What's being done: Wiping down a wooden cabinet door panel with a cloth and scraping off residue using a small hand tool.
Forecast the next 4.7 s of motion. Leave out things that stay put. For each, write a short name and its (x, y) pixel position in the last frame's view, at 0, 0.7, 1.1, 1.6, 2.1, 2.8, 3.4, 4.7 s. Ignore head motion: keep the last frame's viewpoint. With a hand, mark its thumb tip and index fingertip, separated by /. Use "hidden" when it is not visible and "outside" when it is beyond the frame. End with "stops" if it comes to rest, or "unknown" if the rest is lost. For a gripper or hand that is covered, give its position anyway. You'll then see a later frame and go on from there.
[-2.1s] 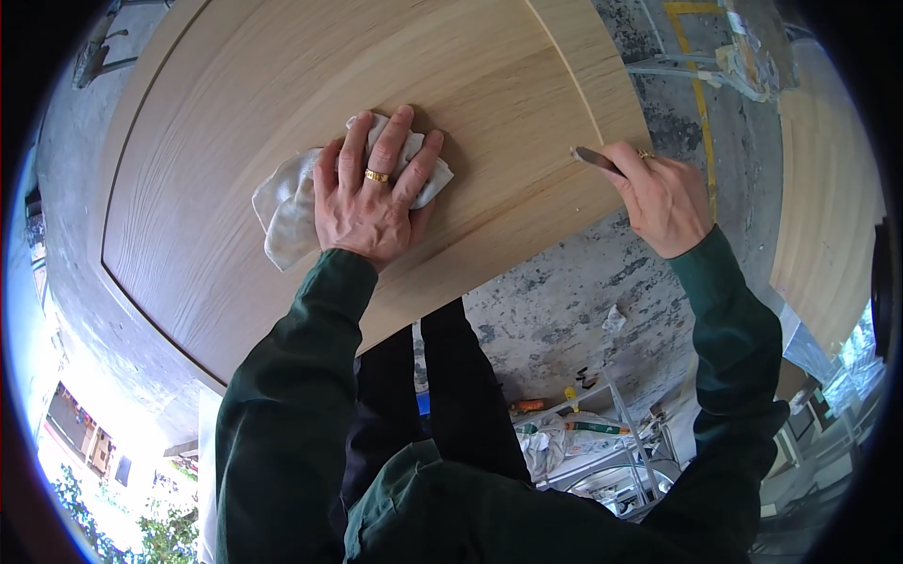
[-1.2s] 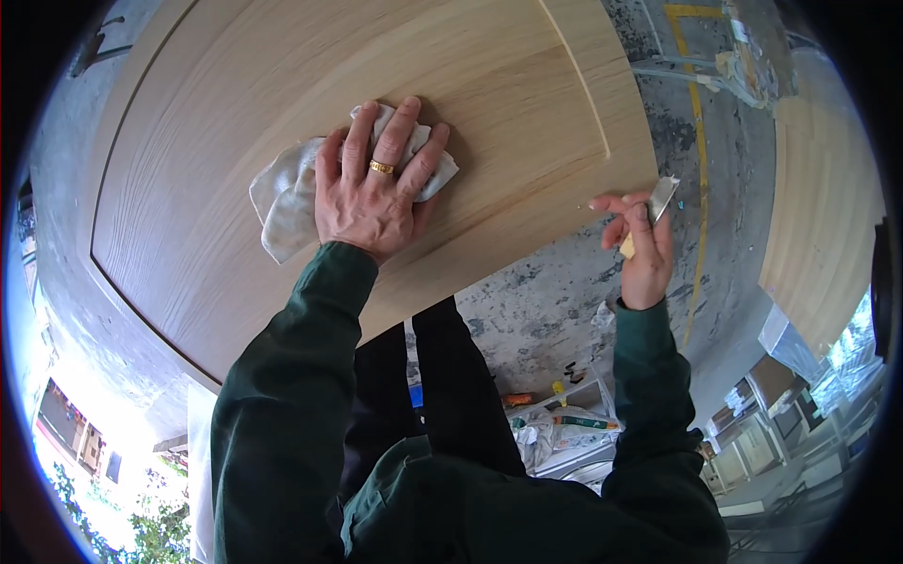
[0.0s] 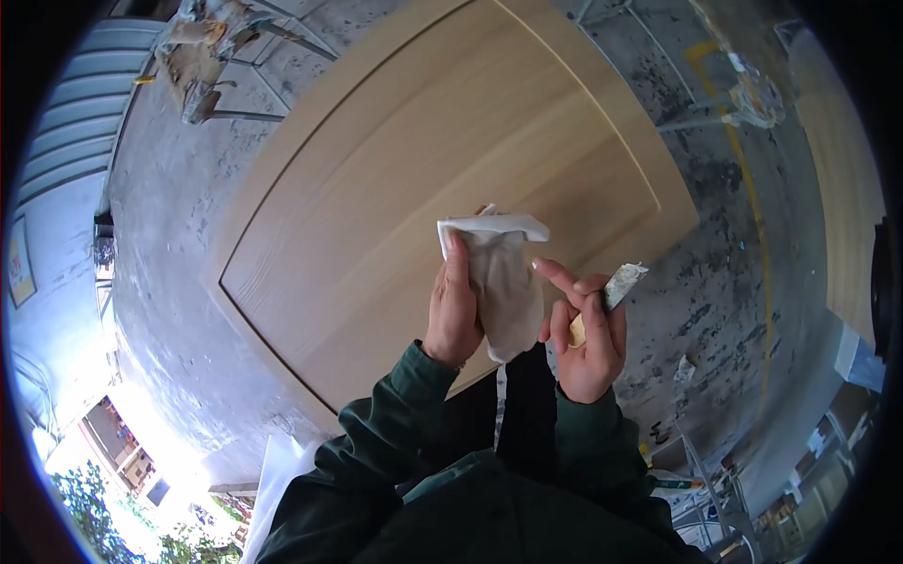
white cloth: (501, 279) (445, 313) (457, 321) (457, 290) (425, 169) (420, 171) stops
small metal scraper blade: (612, 295) (537, 320) (526, 314) (526, 267) (522, 110) outside stops
left hand: (448, 230)/(489, 213) (379, 299)/(438, 252) (446, 298)/(459, 297) (445, 237)/(476, 257) (496, 123)/(479, 119) (495, 132)/(477, 126) stops
right hand: (601, 296)/(586, 285) (519, 319)/(496, 310) (502, 328)/(487, 322) (534, 278)/(506, 271) (571, 27)/(552, 31) (519, 4)/outside stops

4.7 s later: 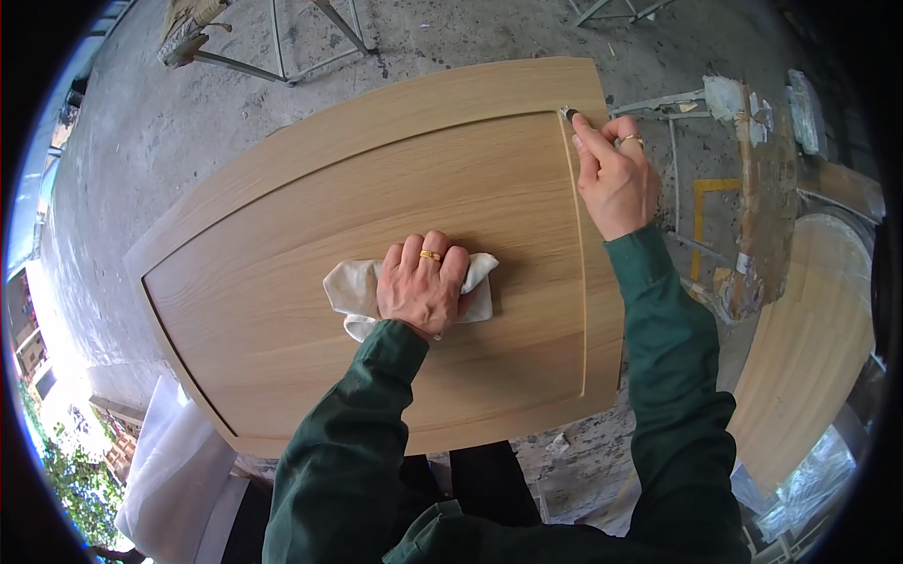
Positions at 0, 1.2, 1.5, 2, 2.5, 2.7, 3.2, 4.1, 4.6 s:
right hand: (583, 144)/(578, 124) (580, 153)/(572, 132) (580, 150)/(573, 127) (579, 156)/(574, 136) (597, 119)/(587, 104) (589, 138)/(580, 125) (595, 138)/(582, 125) (593, 134)/(583, 125) (597, 133)/(590, 118)

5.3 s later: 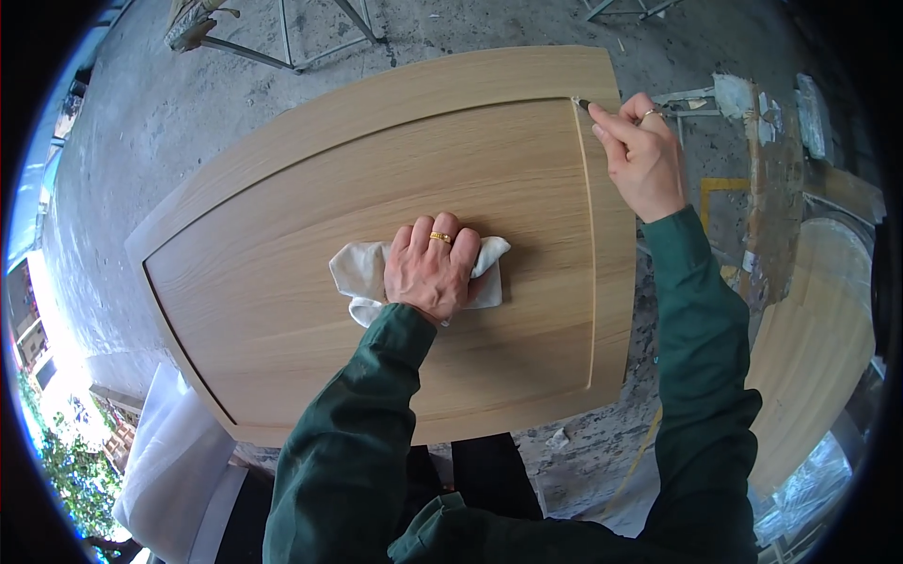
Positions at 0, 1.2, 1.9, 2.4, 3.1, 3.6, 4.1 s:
white cloth: (381, 275) (380, 275) (380, 275) (384, 275) (391, 268) (409, 391) outside
small metal scraper blade: (584, 106) (588, 118) (580, 88) (593, 113) (621, 344) (565, 515) outside
left hand: (483, 258)/(466, 246) (483, 256)/(466, 245) (485, 256)/(464, 247) (490, 255)/(469, 244) (487, 247)/(473, 226) (390, 378)/(394, 350) (230, 563)/(233, 553)
right hand: (602, 128)/(596, 114) (614, 135)/(603, 128) (605, 99)/(598, 91) (614, 126)/(606, 114) (628, 362)/(619, 348) (558, 520)/(549, 509) outside

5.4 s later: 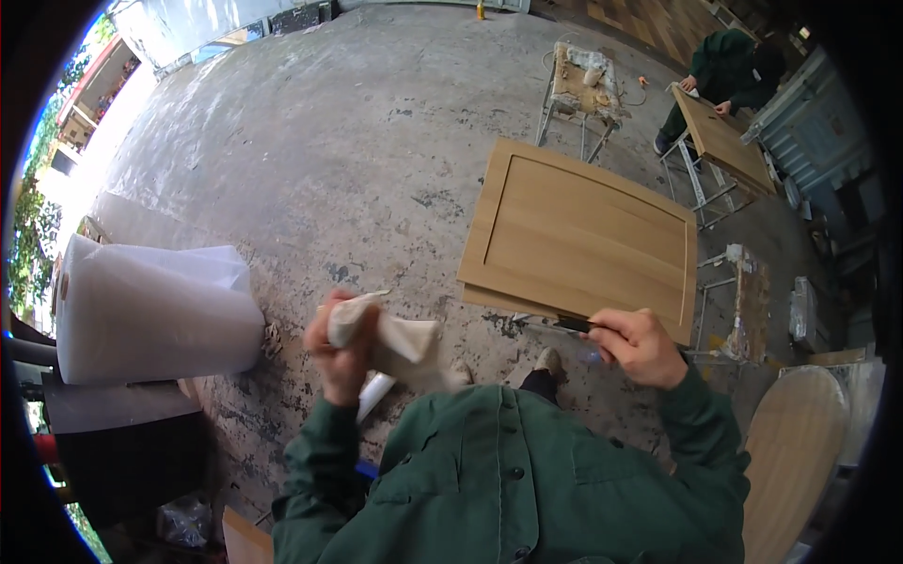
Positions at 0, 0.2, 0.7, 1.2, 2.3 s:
white cloth: (395, 340) (456, 338) (559, 296) (488, 199) (389, 191)
small metal scraper blade: (576, 324) (546, 325) (581, 293) (595, 217) (580, 99)
left hand: (404, 326)/(403, 322) (451, 316)/(454, 307) (564, 277)/(557, 276) (467, 165)/(471, 178) (384, 178)/(382, 185)
right hand: (578, 347)/(574, 347) (562, 342)/(556, 349) (581, 299)/(577, 296) (605, 225)/(597, 231) (573, 101)/(584, 102)

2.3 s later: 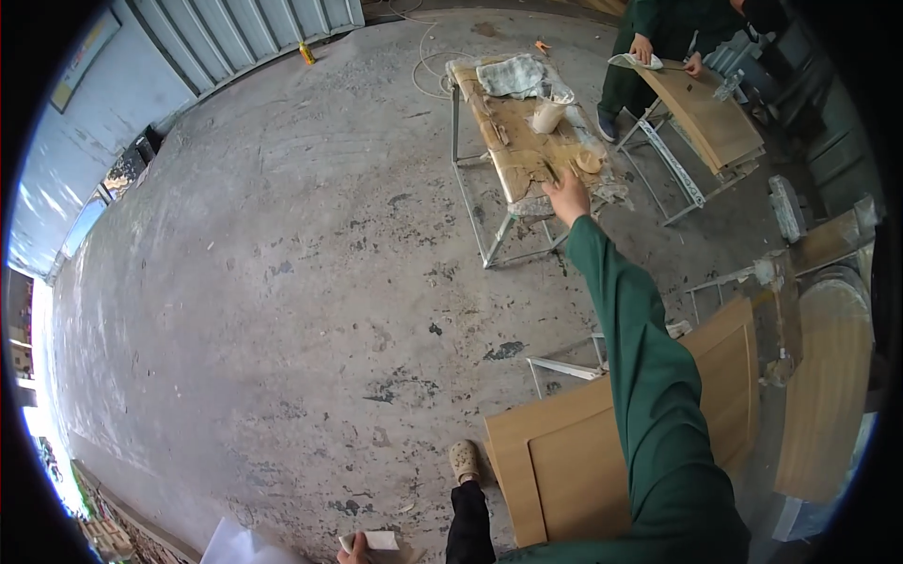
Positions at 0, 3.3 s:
white cloth: (381, 546) (693, 511)
left hand: (359, 533)/(364, 537) (639, 458)/(642, 447)
right hand: (543, 188)/(558, 176) (693, 499)/(687, 501)

